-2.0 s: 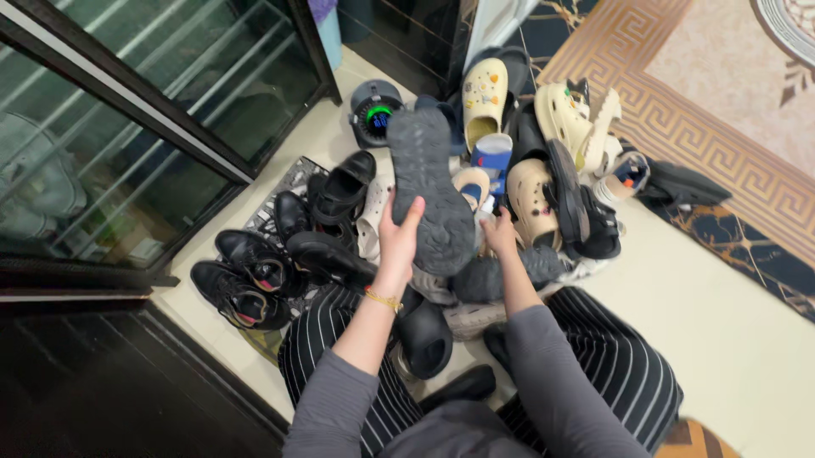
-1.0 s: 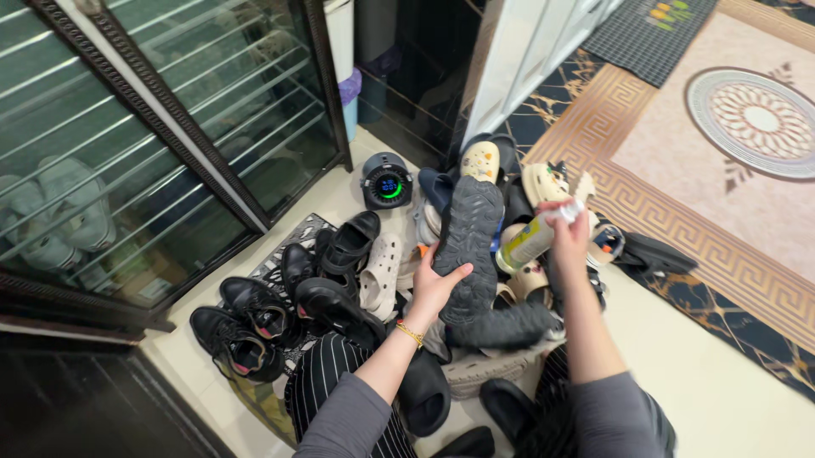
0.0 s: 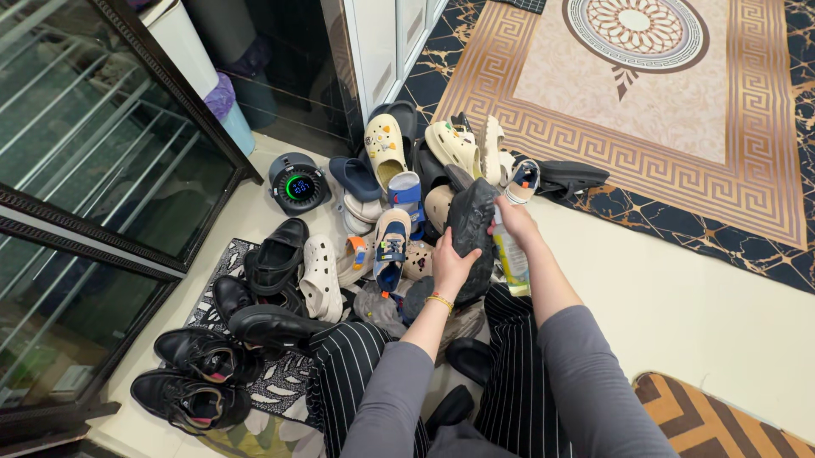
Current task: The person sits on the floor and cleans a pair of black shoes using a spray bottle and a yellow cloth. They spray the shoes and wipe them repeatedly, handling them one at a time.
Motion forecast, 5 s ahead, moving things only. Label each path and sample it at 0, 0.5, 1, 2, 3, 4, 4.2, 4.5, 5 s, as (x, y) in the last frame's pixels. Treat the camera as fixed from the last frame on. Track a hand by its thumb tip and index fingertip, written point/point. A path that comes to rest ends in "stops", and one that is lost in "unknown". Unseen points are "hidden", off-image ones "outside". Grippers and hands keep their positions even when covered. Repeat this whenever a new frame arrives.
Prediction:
black chunky sneaker: (471, 232) (476, 237) (476, 240) (447, 242) (339, 245) (393, 285) (404, 275) (393, 257) (390, 268)
yellow spray bottle with white nozzle: (511, 254) (514, 257) (511, 247) hidden hidden (422, 398) stops
grey and yellow cloth: (379, 307) (379, 307) (379, 307) (379, 307) hidden (385, 233) (400, 202) (361, 263) (377, 204)
left hand: (480, 252)/(448, 227) (482, 255)/(451, 230) (484, 253)/(450, 235) (449, 237)/(418, 233) (335, 249)/(324, 240) (395, 291)/(373, 258) (400, 297)/(378, 258) (370, 272)/(363, 252) (360, 273)/(356, 250)
right hand: (498, 197)/(493, 211) (505, 196)/(507, 216) (501, 200)/(511, 215) (463, 206)/(467, 223) (370, 301)/(359, 283) (377, 224)/(389, 222) (399, 167)/(415, 161) (375, 271)/(378, 249) (387, 181)/(398, 170)

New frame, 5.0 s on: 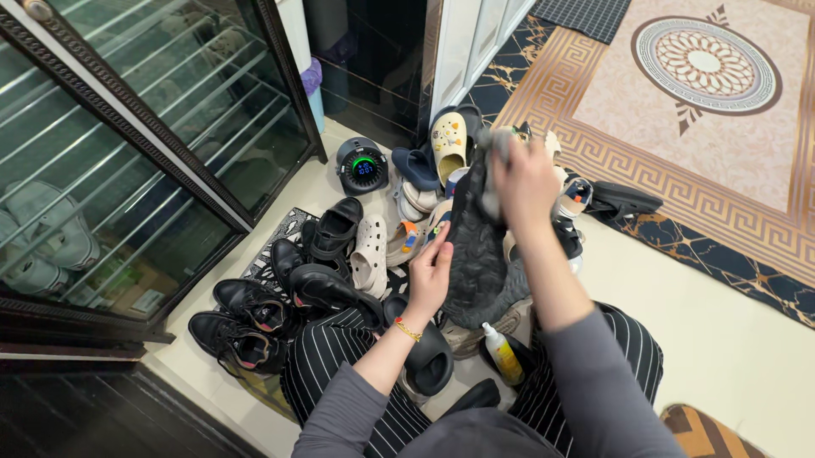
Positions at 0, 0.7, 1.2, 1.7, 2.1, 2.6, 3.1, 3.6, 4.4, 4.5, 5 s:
black chunky sneaker: (475, 244) (425, 204) (458, 233) (458, 230) (456, 215) (460, 251) (423, 200) (481, 237) (440, 228) (444, 238) (444, 239)
grey and yellow cloth: (497, 172) (449, 343) (495, 177) (488, 203) (461, 282) (480, 178) (445, 322) (560, 202) (462, 227) (472, 227) (477, 230)
left hand: (447, 243)/(444, 223) (387, 218)/(398, 202) (443, 243)/(435, 216) (433, 237)/(428, 220) (419, 232)/(428, 225) (427, 233)/(435, 225) (401, 226)/(418, 211) (448, 240)/(469, 236) (455, 257)/(425, 200) (451, 255)/(425, 201) (453, 250)/(430, 204)
right hand: (490, 163)/(503, 154) (454, 331)/(451, 317) (473, 170)/(473, 139) (492, 194)/(507, 184) (467, 291)/(466, 267) (479, 176)/(496, 168) (460, 301)/(461, 286) (535, 226)/(551, 191) (464, 283)/(461, 255) (466, 267)/(462, 238) (469, 249)/(475, 219)

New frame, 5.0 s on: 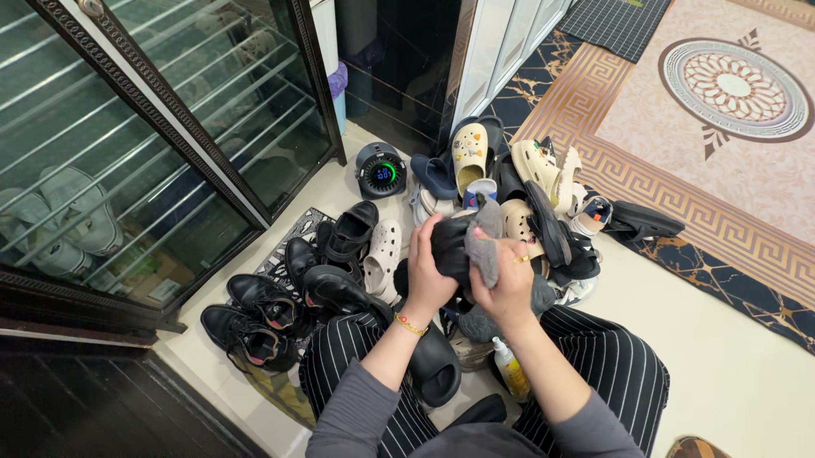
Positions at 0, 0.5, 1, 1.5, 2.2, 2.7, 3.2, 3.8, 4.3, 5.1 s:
black chunky sneaker: (451, 251) (437, 242) (426, 244) (442, 254) (428, 231) (511, 242) (480, 248) (442, 261) (440, 264) (473, 240)
yellow spray bottle with white nozzle: (511, 369) (511, 369) (511, 369) (511, 369) (511, 369) (511, 369) (511, 369) (505, 328) (502, 283) (554, 287)
grey and yellow cloth: (484, 242) (476, 232) (470, 263) (480, 264) (488, 304) (440, 228) stops
left hand: (460, 261)/(438, 215) (457, 259)/(430, 213) (411, 235)/(401, 208) (421, 235)/(422, 216) (372, 230)/(390, 215) (461, 260)/(444, 256) (464, 286)/(470, 280) (439, 294)/(433, 288) (448, 293)/(444, 300) (476, 260)/(463, 268)
right hand: (476, 260)/(482, 231) (470, 280)/(465, 254) (473, 271)/(470, 247) (463, 260)/(468, 242) (498, 279)/(503, 267) (559, 248)/(568, 234) (505, 314)/(510, 298) (491, 317)/(499, 308) (500, 284)/(515, 272) (506, 269)/(505, 251)

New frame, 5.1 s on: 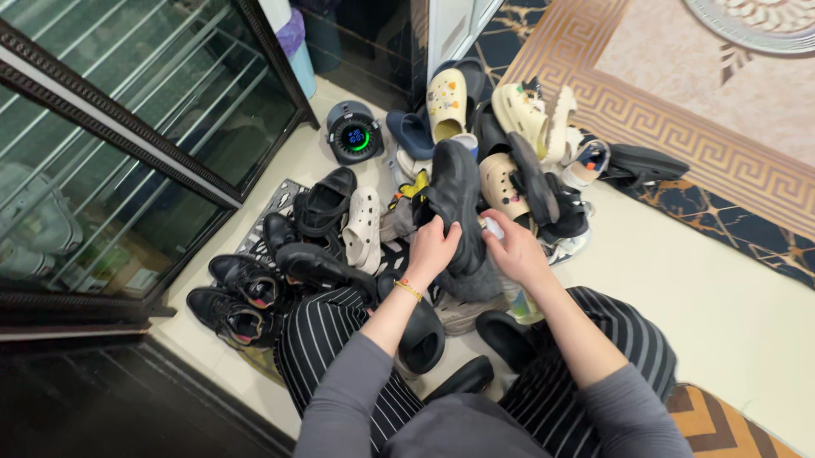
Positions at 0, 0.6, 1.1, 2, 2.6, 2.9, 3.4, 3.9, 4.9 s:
black chunky sneaker: (453, 204) (460, 207) (444, 203) (463, 218) (422, 200) (381, 186) (375, 179) (391, 212) (408, 201)
yellow spray bottle with white nozzle: (512, 277) (506, 290) (506, 282) (499, 279) (482, 281) (420, 300) stops
grey and yellow cloth: (405, 204) (405, 204) (405, 204) (405, 204) (405, 204) (405, 204) (405, 203) (319, 180) (395, 257)
left hand: (457, 226)/(445, 234) (473, 232)/(459, 235) (451, 210)/(445, 220) (434, 207)/(446, 204) (382, 193)/(392, 189) (361, 182)/(361, 181) (366, 177)/(362, 176) (385, 191)/(383, 178) (381, 194)/(377, 197)
right hand: (487, 235)/(486, 216) (480, 235)/(481, 221) (480, 234)/(481, 218) (490, 216)/(496, 202) (469, 250)/(474, 236) (436, 243)/(439, 229) (421, 222)/(421, 206) (406, 178)/(404, 154) (452, 247)/(451, 224)

